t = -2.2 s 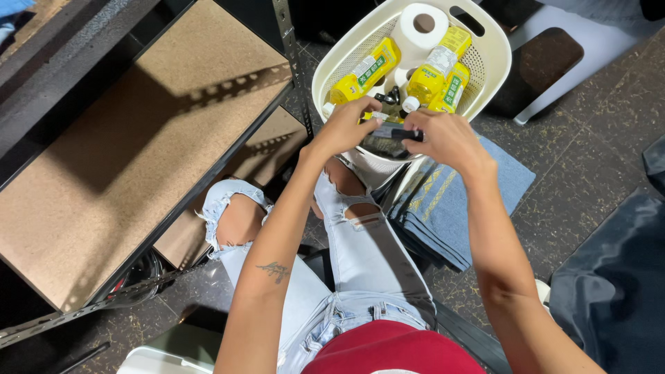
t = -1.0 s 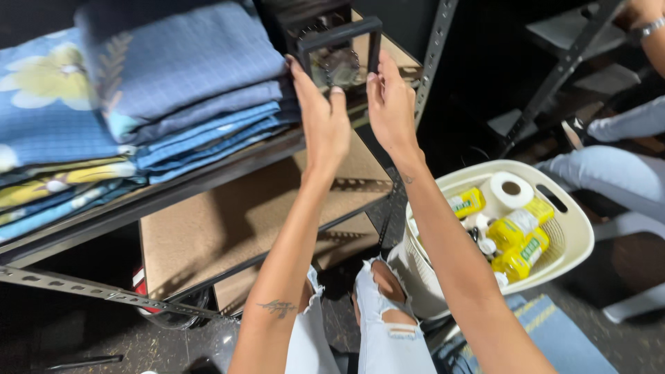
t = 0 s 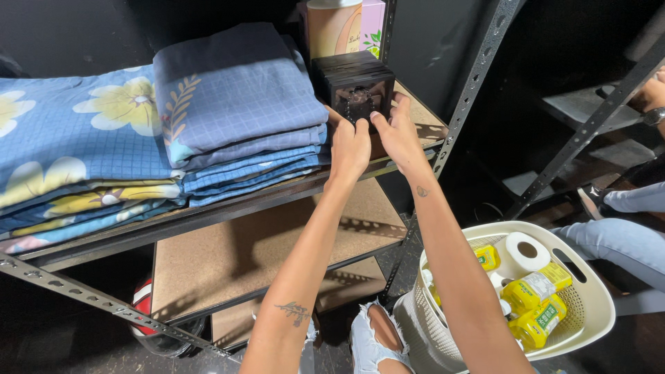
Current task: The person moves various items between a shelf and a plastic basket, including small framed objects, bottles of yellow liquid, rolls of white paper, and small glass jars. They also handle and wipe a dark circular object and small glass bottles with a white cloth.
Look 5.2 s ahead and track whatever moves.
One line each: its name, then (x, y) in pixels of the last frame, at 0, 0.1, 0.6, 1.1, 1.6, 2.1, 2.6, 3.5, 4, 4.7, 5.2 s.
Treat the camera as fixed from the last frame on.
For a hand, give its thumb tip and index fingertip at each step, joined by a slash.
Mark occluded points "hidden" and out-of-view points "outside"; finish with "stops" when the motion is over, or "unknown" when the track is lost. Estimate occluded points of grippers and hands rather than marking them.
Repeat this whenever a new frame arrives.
black display frame with bracelet: (363, 102) (363, 102) (363, 105) hidden hidden hidden hidden (363, 83) (363, 83) (363, 83) hidden
black display frame with bead bracelet: (477, 320) (477, 320) (477, 320) (477, 320) (486, 332) (493, 316) (510, 281) (387, 114) (370, 114) (369, 115) (374, 119)
left hand: (365, 119)/(358, 124) (367, 119)/(360, 125) (365, 124)/(355, 120) (436, 229)/(417, 190) (469, 323)/(477, 309) (491, 303)/(496, 292) (479, 270)/(484, 263) (377, 147)/(328, 104) (375, 134)/(329, 110) (369, 140)/(323, 110) (383, 175)/(340, 140)
right hand: (372, 112)/(391, 94) (375, 112)/(392, 92) (376, 113)/(392, 94) (495, 235)/(504, 215) (505, 338)/(503, 318) (521, 317)/(515, 304) (551, 294)/(557, 271) (414, 129)/(412, 123) (388, 132)/(393, 121) (386, 132)/(391, 125) (420, 165)/(442, 137)

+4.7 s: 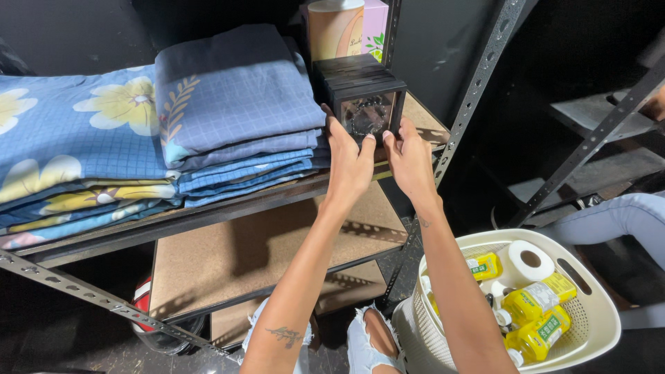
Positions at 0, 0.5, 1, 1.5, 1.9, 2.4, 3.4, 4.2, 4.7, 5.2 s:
black display frame with bead bracelet: (370, 115) (352, 137) stops
bottle of yellow liquid: (481, 267) (481, 267) (481, 267) (487, 276) (491, 273) (494, 276) (388, 245) (372, 191) (373, 190) (376, 195)
left hand: (369, 140)/(324, 109) (382, 175)/(340, 140) (464, 278)/(461, 247) (460, 304)/(460, 266) (469, 305)/(463, 271) (484, 297)/(489, 261) (400, 268)/(378, 239) (376, 199)/(379, 206) (371, 190)/(363, 188) (375, 196)/(371, 199)
right hand: (387, 132)/(392, 126) (420, 167)/(443, 138) (509, 279)/(518, 266) (475, 304)/(477, 297) (477, 310)/(479, 299) (477, 304)/(500, 286) (378, 262)/(397, 249) (371, 198)/(376, 190) stops

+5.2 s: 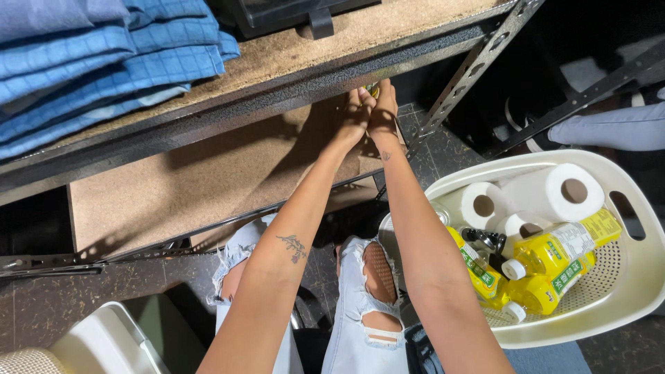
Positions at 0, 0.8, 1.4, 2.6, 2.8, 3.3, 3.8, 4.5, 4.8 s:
bottle of yellow liquid: (566, 242) (566, 242) (573, 233) (448, 270) (381, 226) (374, 180) (376, 112) (367, 98) (367, 99)
left hand: (371, 92)/(367, 94) (456, 182)/(452, 156) (545, 262)/(540, 261) outside/(483, 340) (410, 346)/(390, 299) (374, 249)/(347, 186) (376, 150)/(356, 134) (374, 135)/(359, 135) (372, 140)/(357, 133)
right hand: (362, 87)/(375, 85) (453, 177)/(441, 159) (520, 281)/(527, 267) outside (415, 350)/(447, 279) (352, 235)/(383, 206) (377, 147)/(392, 134) (372, 132)/(387, 119) (372, 132)/(386, 118)

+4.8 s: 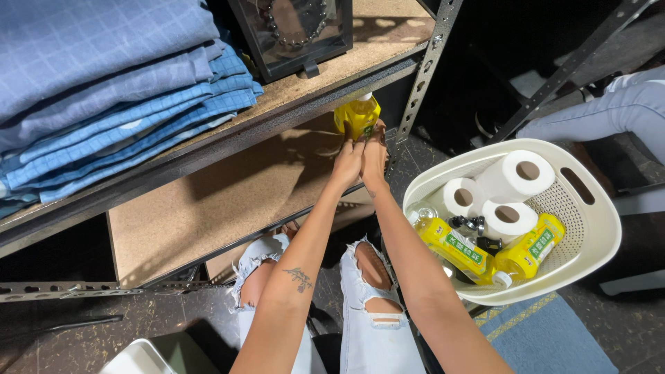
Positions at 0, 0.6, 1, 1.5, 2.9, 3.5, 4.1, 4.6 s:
bottle of yellow liquid: (455, 248) (455, 248) (454, 239) (453, 240) (308, 141) (318, 127) (326, 136) (329, 124)
left hand: (366, 138)/(354, 138) (427, 196)/(424, 178) (466, 223)/(456, 234) (482, 234)/(457, 239) (319, 159)/(297, 146) (317, 132)/(314, 132) (307, 118)/(310, 122) (306, 149)/(315, 152)
right hand: (365, 133)/(374, 122) (427, 195)/(427, 169) (467, 257)/(476, 237) (465, 257)/(474, 237) (327, 175)/(329, 139) (319, 143)/(327, 129) (328, 148)/(335, 140) (339, 156)/(341, 145)

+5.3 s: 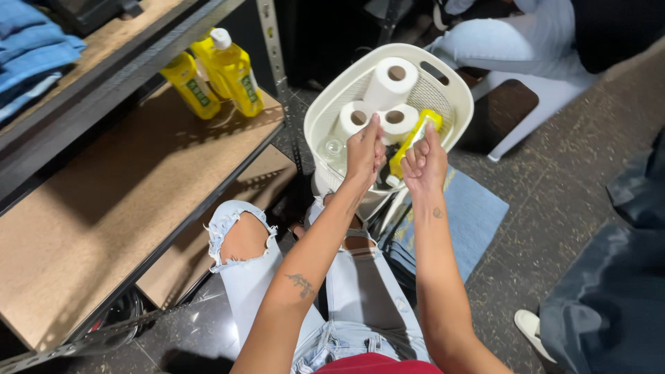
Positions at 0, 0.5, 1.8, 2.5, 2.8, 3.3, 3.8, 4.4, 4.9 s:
bottle of yellow liquid: (412, 144) (425, 132) (405, 162) (405, 162) (411, 141) (411, 141) (405, 131) (292, 97) (207, 110)
left hand: (375, 115)/(384, 135) (410, 151)/(392, 146) (442, 117)/(447, 72) (378, 93)/(376, 84) (389, 146)/(391, 142) (381, 136)/(385, 135) (383, 131)/(391, 109) (335, 119)/(294, 87) (237, 130)/(214, 120)
right hand: (432, 121)/(426, 151) (418, 144)/(417, 134) (409, 91)/(389, 71) (385, 117)/(385, 101) (407, 157)/(398, 155) (415, 167)/(402, 156) (405, 143)/(416, 116) (300, 112)/(329, 81) (218, 122)/(237, 122)

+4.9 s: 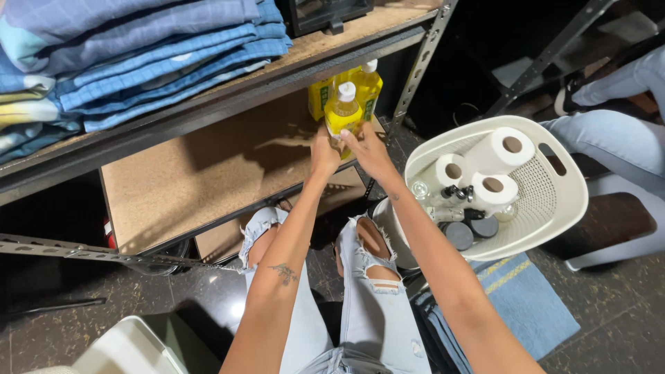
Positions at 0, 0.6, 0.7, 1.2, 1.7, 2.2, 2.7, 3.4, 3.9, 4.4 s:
white paper roll: (503, 151) (503, 151) (503, 151) (503, 151) (503, 151) (503, 151) (512, 154) (523, 146) (463, 137) (299, 145)
left hand: (346, 140)/(330, 123) (342, 131)/(323, 121) (340, 126)/(321, 115) (333, 127)/(329, 129) (340, 140)/(311, 121) (455, 161)/(463, 142) (486, 168)/(487, 140) (501, 169)/(499, 135) (447, 170)/(434, 122) (297, 171)/(274, 141)
right hand: (342, 128)/(353, 134) (334, 118)/(351, 118) (333, 119)/(352, 121) (330, 117)/(350, 117) (339, 131)/(354, 118) (507, 158)/(521, 146) (517, 172)/(545, 162) (519, 167)/(546, 143) (457, 161)/(493, 130) (302, 169)/(322, 141)

